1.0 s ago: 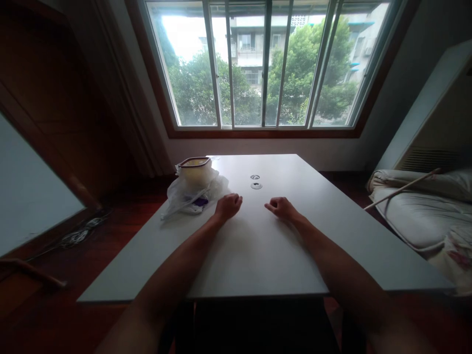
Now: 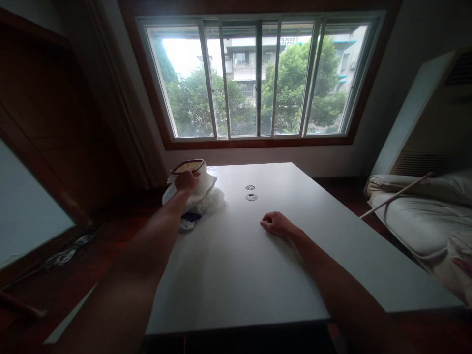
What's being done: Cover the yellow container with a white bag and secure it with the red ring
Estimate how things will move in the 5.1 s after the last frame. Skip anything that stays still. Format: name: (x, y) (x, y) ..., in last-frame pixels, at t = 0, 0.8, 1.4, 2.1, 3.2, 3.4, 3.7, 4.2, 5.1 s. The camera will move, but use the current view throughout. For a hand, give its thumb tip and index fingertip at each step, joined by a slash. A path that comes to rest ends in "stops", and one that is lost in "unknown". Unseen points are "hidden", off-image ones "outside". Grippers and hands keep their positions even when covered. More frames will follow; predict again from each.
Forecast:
yellow plastic container: (207, 188) (242, 192) (256, 201) (252, 207) (237, 203) (237, 203) (236, 203) (237, 202) (239, 201)
red rectangular ring: (204, 179) (241, 186) (258, 200) (256, 206) (294, 201) (296, 203) (297, 204) stops
white plastic bag: (217, 196) (240, 201) (246, 199) (245, 206) (246, 210) (247, 210) (246, 210) (245, 207) (243, 203)
right hand: (262, 223)/(263, 225) (268, 202)/(268, 197) (271, 202)/(270, 205) (268, 204)/(269, 209) (305, 206)/(308, 208) (307, 207)/(310, 209) (306, 209)/(311, 209) (297, 200)/(300, 199) (266, 208)/(263, 200)

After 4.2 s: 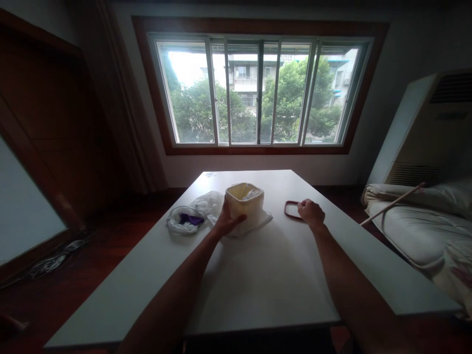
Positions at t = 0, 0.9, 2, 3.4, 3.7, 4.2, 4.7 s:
yellow plastic container: (241, 206) (243, 205) (245, 203) (247, 204) (248, 203) (248, 207) (254, 207)
white plastic bag: (249, 211) (246, 207) (251, 197) (260, 205) (262, 207) (261, 210) (267, 208)
right hand: (298, 205)/(301, 205) (269, 212)/(266, 205) (254, 211)/(248, 206) (269, 201)/(265, 186) (254, 217)/(255, 198) (266, 208)/(265, 205) (276, 201)/(277, 200)

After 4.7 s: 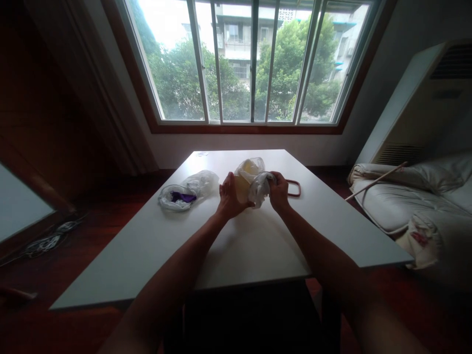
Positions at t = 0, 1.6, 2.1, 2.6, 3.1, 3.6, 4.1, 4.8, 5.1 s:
yellow plastic container: (245, 184) (248, 184) (253, 191) (238, 183) (242, 187) (238, 183) (234, 179) stops
white plastic bag: (257, 184) hidden (264, 196) (256, 189) (257, 193) (259, 194) (256, 191) (253, 191) (258, 186)
left hand: (254, 204)/(232, 174) (247, 201)/(233, 173) (248, 207)/(246, 180) (237, 197)/(225, 170) (242, 201)/(237, 176) (239, 197)/(230, 172) (236, 193)/(221, 170) stops

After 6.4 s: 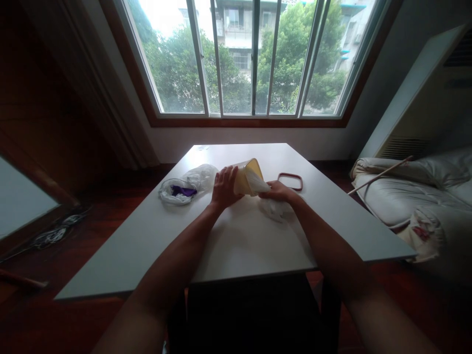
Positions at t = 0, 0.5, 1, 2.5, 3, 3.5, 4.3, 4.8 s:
yellow plastic container: (245, 178) (240, 176) (233, 169) (215, 168) stops
white plastic bag: (268, 198) (264, 178) (279, 170) (252, 182) (248, 178) (247, 178) (257, 176) (255, 177)
left hand: (243, 193)/(236, 168) (242, 191)/(232, 165) (238, 186)/(213, 162) (232, 182)/(228, 185) (213, 173)/(216, 172) (204, 176)/(205, 170) (231, 188)/(233, 190) (235, 185)/(240, 178)
right hand: (260, 197)/(262, 193) (276, 172)/(271, 174) (298, 163)/(294, 165) (265, 186)/(266, 176) (277, 180)/(275, 174) (281, 173)/(287, 166) (293, 174)/(285, 172) (273, 181)/(275, 179)

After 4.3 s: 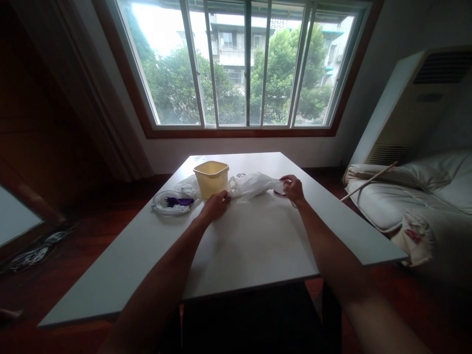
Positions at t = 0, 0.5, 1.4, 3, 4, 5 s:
white plastic bag: (252, 185) (250, 186) (244, 196) (243, 194) (244, 201) (248, 206)
left hand: (228, 198)/(229, 200) (231, 195)/(236, 188) (241, 205)/(233, 199) (232, 187)/(232, 197) (252, 217)/(249, 210) (249, 201)/(251, 194)
right hand: (286, 182)/(280, 180) (268, 189)/(270, 187) (253, 209)/(255, 201) (265, 193)/(263, 194) (260, 201)/(248, 198) (252, 189)/(259, 196)

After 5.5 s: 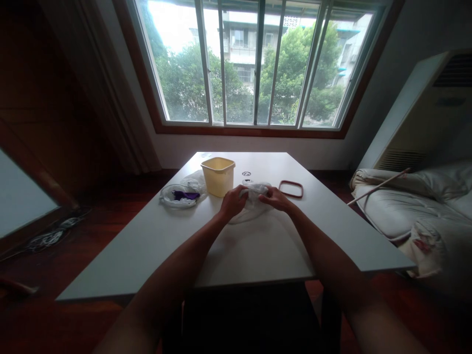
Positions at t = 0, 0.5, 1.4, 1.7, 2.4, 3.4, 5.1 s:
white plastic bag: (253, 202) (255, 199) (255, 206) (254, 204) (254, 203) (256, 196) (256, 192)
left hand: (248, 193)/(249, 191) (249, 198)/(250, 196) (251, 192)/(251, 186) (248, 189)/(249, 184) (252, 193)/(250, 188) (248, 188)/(245, 188) (240, 193)/(232, 199)
right hand: (257, 197)/(255, 194) (254, 198)/(258, 198) (257, 194)/(257, 187) (255, 195)/(254, 193) (259, 191)/(258, 190) (267, 179)/(268, 185) unknown

